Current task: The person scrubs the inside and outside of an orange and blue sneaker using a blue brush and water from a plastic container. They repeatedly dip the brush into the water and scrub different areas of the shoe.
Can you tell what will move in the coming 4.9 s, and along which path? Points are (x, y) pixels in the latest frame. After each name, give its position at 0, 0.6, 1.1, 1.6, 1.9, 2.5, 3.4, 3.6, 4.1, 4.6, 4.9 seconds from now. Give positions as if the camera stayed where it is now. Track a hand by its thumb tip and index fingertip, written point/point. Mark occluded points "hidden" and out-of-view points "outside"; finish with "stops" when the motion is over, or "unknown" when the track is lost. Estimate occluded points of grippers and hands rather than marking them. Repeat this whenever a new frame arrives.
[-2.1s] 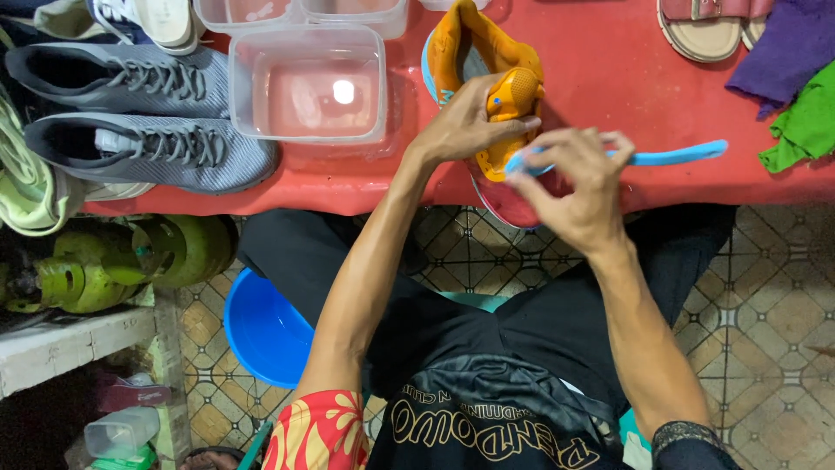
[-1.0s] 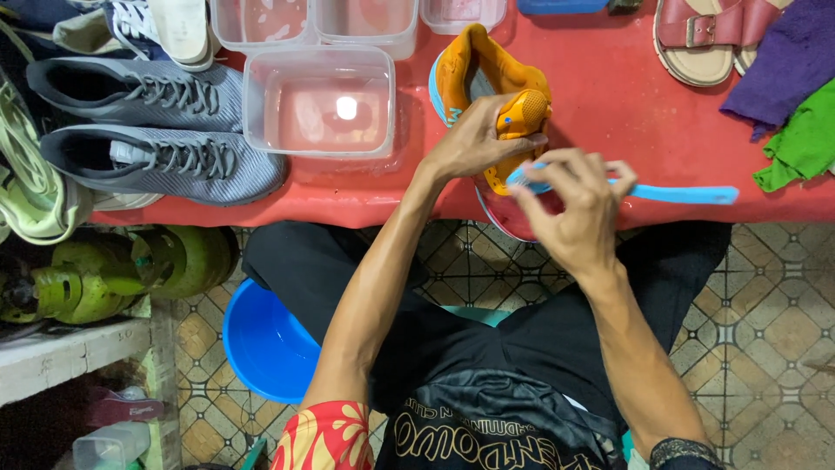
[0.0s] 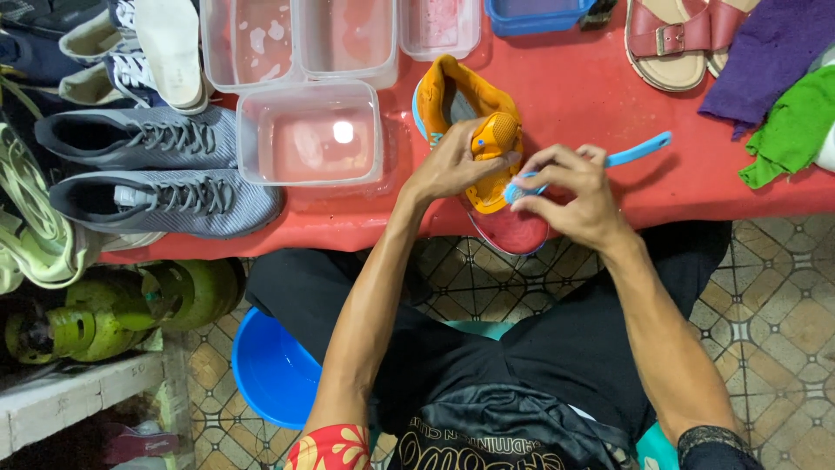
long-handled blue brush: (588, 167) (598, 161) (584, 176) (595, 196) (598, 207) (614, 200) (645, 184) (643, 206) (629, 226) (609, 240) (616, 240)
left hand: (506, 161)/(515, 140) (509, 162)/(516, 146) (508, 157)/(514, 143) (509, 157)/(514, 149) (508, 162)/(511, 151) (509, 160)/(512, 147) (511, 159)/(509, 146) (528, 169)/(511, 146) (491, 167)/(482, 129) (479, 159)/(497, 121) (488, 148)/(495, 105)
right hand: (514, 198)/(526, 185) (507, 207)/(517, 193) (499, 212)/(512, 198) (491, 207)/(501, 198) (484, 216)/(493, 207) (499, 204)/(508, 195) (542, 178)/(555, 166) (555, 191)/(570, 173) (548, 218)/(556, 194) (523, 228)/(524, 202) (532, 225)/(534, 198)

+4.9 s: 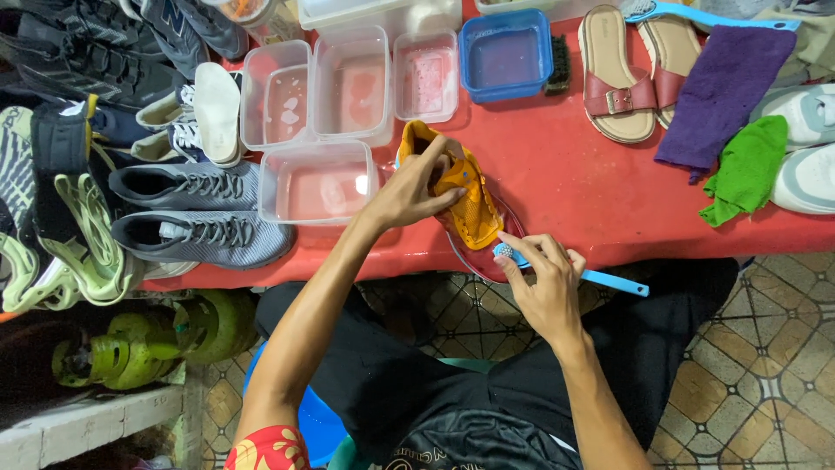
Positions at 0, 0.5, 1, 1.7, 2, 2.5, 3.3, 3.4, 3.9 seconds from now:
orange and red sneaker with blue sole: (462, 201) (490, 204) (489, 221) (489, 219) (484, 218) (480, 222) (473, 215) (473, 212) (455, 211)
long-handled blue brush: (571, 272) (622, 268) (615, 274) (612, 275) (609, 275) (604, 277) (613, 258) (613, 249) (403, 112)
left hand: (458, 192)/(460, 158) (491, 161)/(479, 161) (494, 206)/(502, 197) (495, 206)/(507, 182) (481, 201)/(492, 192) (473, 221)/(452, 225) (469, 212)/(454, 208) (473, 207)/(460, 197) (462, 207)/(458, 183)
right hand: (497, 257)/(500, 235) (552, 232)/(572, 210) (553, 237)/(572, 221) (552, 237)/(571, 222) (550, 236)/(568, 220) (545, 237)/(563, 222) (561, 234)/(583, 199) (569, 220)/(594, 186) (358, 121)/(340, 89)

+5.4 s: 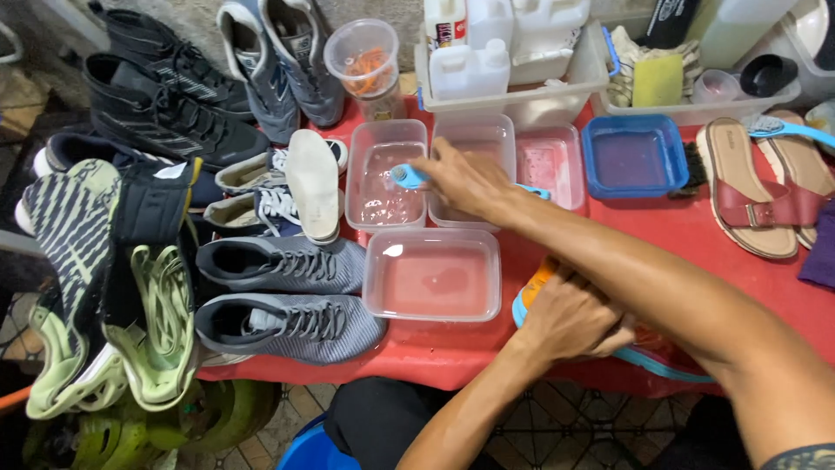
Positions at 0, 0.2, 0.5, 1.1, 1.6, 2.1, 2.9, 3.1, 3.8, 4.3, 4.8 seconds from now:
orange and red sneaker with blue sole: (621, 324) (638, 322) (645, 316) (653, 311) (660, 308) (679, 323) (723, 325) (709, 321) (702, 320) (693, 317) (687, 322)
long-handled blue brush: (471, 183) (579, 180) (722, 184) (712, 180) (733, 224) (806, 357) (796, 380) (816, 358) (792, 341) (788, 345) (799, 351)
left hand: (633, 327)/(609, 311) (644, 317)/(623, 300) (637, 309)/(620, 292) (633, 298)/(616, 298) (637, 304)/(627, 297) (670, 343)/(656, 327) (699, 350)/(695, 358) (674, 355)/(700, 351) (666, 358)/(703, 352) (656, 366)/(693, 343) (658, 362)/(691, 337)
right hand: (426, 189)/(417, 175) (521, 179)/(517, 151) (654, 171)/(653, 145) (654, 171)/(654, 146) (687, 208)/(680, 167) (745, 332)/(744, 291) (726, 345)/(703, 328) (719, 343)/(700, 329) (691, 332)/(692, 330) (693, 331)/(697, 328) (694, 343)/(704, 329)

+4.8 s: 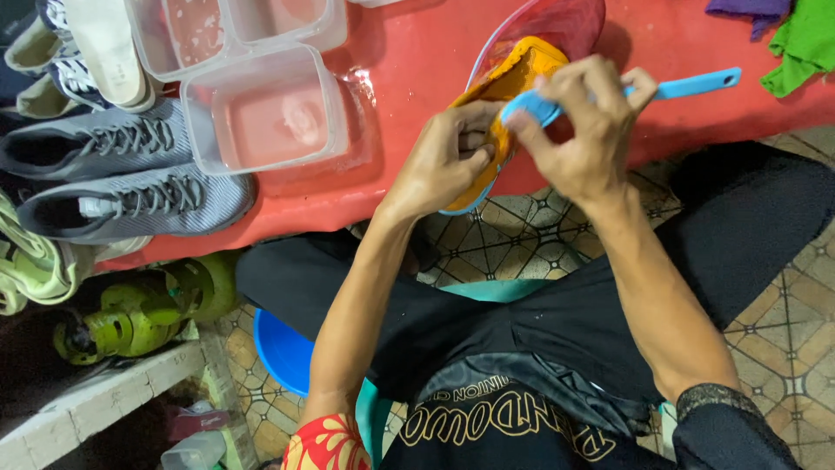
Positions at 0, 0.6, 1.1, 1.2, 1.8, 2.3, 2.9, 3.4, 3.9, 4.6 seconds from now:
orange and red sneaker with blue sole: (514, 94) (513, 97) (517, 86) (520, 88) (529, 85) (519, 80) stops
long-handled blue brush: (621, 94) (617, 81) (640, 66) (649, 65) (675, 43) (654, 41) (628, 55) (660, 25) (657, 21) (680, 11)
left hand: (486, 149)/(521, 110) (486, 149)/(521, 109) (498, 142)/(513, 101) (501, 141)/(514, 96) (508, 134)/(541, 69) (507, 134)/(529, 62) (516, 134)/(520, 50) (526, 109)/(522, 37) stops
right hand: (507, 117)/(535, 98) (497, 122)/(523, 92) (522, 100)/(548, 73) (543, 83)/(567, 59) (549, 72)/(573, 54) (530, 90)/(547, 69) (526, 91)/(540, 72) (560, 58)/(574, 38) (546, 63)/(564, 45) (546, 55)/(570, 37)

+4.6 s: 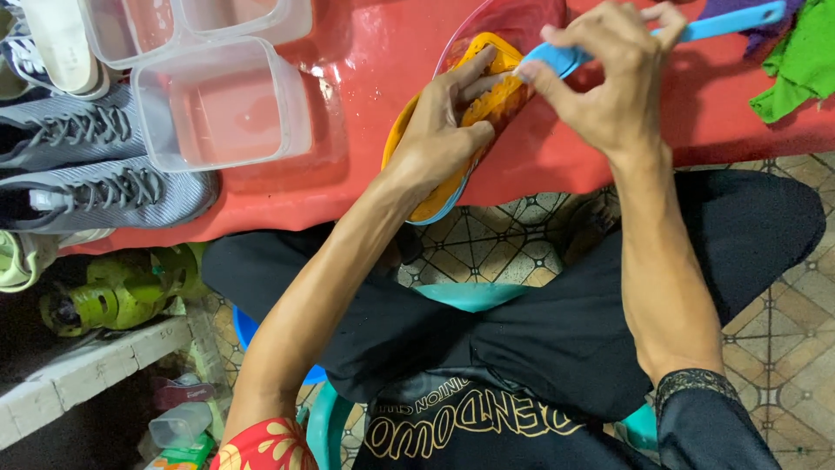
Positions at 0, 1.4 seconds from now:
right hand: (509, 75)/(537, 55) (504, 92)/(521, 63)

